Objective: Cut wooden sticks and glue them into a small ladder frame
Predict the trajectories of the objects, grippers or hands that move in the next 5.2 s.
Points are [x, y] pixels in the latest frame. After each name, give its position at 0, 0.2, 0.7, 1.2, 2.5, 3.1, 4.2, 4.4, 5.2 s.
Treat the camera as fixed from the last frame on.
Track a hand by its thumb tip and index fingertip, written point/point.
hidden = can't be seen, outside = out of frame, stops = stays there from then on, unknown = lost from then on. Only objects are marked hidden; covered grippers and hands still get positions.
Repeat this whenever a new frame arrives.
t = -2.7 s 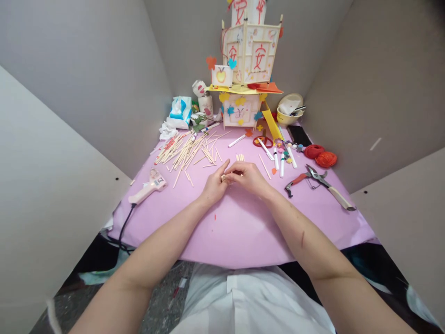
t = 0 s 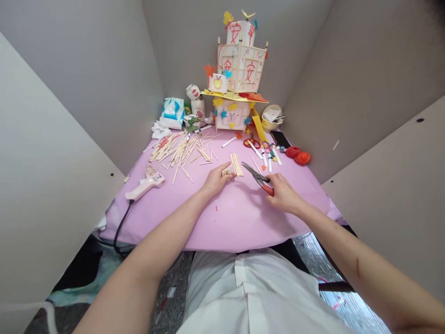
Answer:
red-handled cutting pliers: [259, 178] [254, 180] [245, 174] [245, 174] [244, 176] [260, 168] [284, 164] [284, 165] [283, 171]
left hand: [231, 176]/[231, 161] [231, 176]/[230, 161] [232, 176]/[231, 162] [230, 177]/[231, 163] [232, 176]/[230, 161] [231, 176]/[231, 161] [236, 174]/[236, 171] [233, 170]/[232, 167] [234, 170]/[235, 167]
right hand: [266, 192]/[264, 179] [262, 191]/[258, 180] [253, 185]/[250, 174] [253, 184]/[249, 174] [254, 184]/[252, 179] [266, 180]/[264, 175] [282, 177]/[283, 169] unknown

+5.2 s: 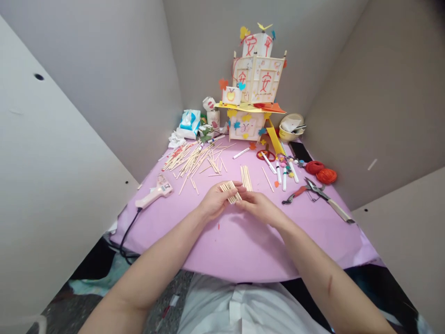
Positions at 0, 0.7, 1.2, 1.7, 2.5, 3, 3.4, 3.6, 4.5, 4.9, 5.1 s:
bundle of short wooden sticks: [230, 191] [229, 190] [228, 189] [230, 195] [223, 211] [218, 203] [231, 185] [237, 186] [244, 190] stops
single short wooden stick: hidden hidden hidden hidden [217, 220] [216, 211] [236, 191] [246, 180] hidden hidden hidden
left hand: [239, 189]/[241, 184] [239, 188]/[240, 183] [236, 188]/[239, 183] [240, 193]/[242, 191] [223, 220]/[242, 211] [225, 210]/[221, 223] [240, 185]/[240, 186] [245, 189]/[247, 189] [252, 196]/[256, 181] [250, 194]/[251, 173] [250, 195]/[250, 173]
right hand: [236, 203]/[234, 204] [226, 199]/[229, 206] [226, 196]/[229, 210] [227, 198]/[227, 212] [222, 217]/[221, 237] [217, 218]/[204, 247] [243, 218]/[240, 219] [250, 183]/[244, 178] [248, 189]/[245, 192] stops

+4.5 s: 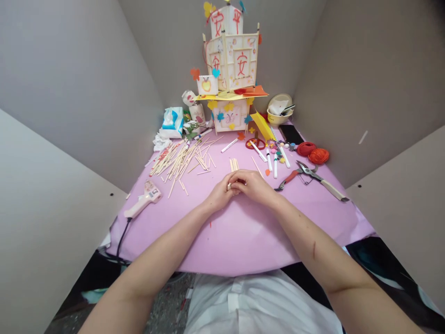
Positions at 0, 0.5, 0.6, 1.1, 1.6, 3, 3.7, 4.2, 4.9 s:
left hand: [239, 190]/[242, 175] [238, 189]/[237, 167] [238, 190]/[236, 167] [237, 190]/[237, 168] [238, 191]/[234, 167] [238, 190]/[242, 174] [239, 193]/[239, 171] [238, 193]/[237, 171] [237, 193]/[240, 187]
right hand: [234, 184]/[230, 188] [235, 183]/[229, 183] [234, 184]/[229, 184] [239, 184]/[236, 186] [231, 185]/[230, 183] [240, 189]/[227, 181] [246, 196]/[231, 180] [278, 181]/[286, 160] [283, 177]/[308, 166]

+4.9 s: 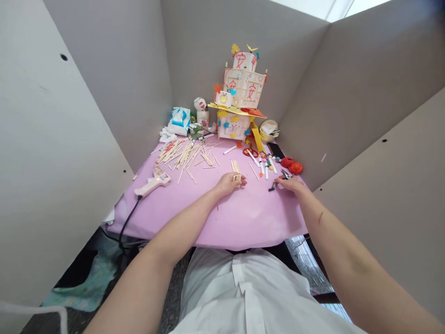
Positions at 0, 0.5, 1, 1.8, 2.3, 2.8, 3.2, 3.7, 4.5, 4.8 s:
right hand: [273, 177]/[290, 172] [252, 183]/[260, 162] [235, 198]/[235, 166] [239, 191]/[242, 165] [237, 195]/[242, 166] [240, 195]/[240, 172] [241, 193]/[241, 173] [241, 194]/[241, 174] [243, 191]/[242, 172] [243, 190]/[242, 172]

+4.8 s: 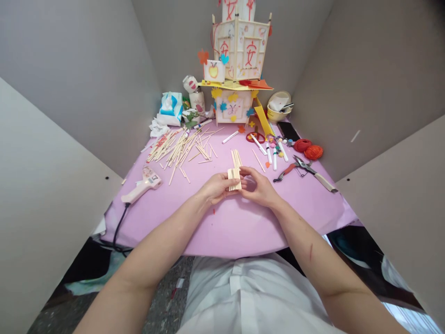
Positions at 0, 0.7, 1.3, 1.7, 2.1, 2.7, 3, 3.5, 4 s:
right hand: [242, 190]/[240, 169] [244, 181]/[242, 170] [286, 166]/[289, 159] [301, 170]/[305, 164] [266, 180]/[267, 171] [242, 191]/[243, 179] [243, 191]/[244, 179] [245, 189]/[245, 180] [246, 188]/[246, 177]

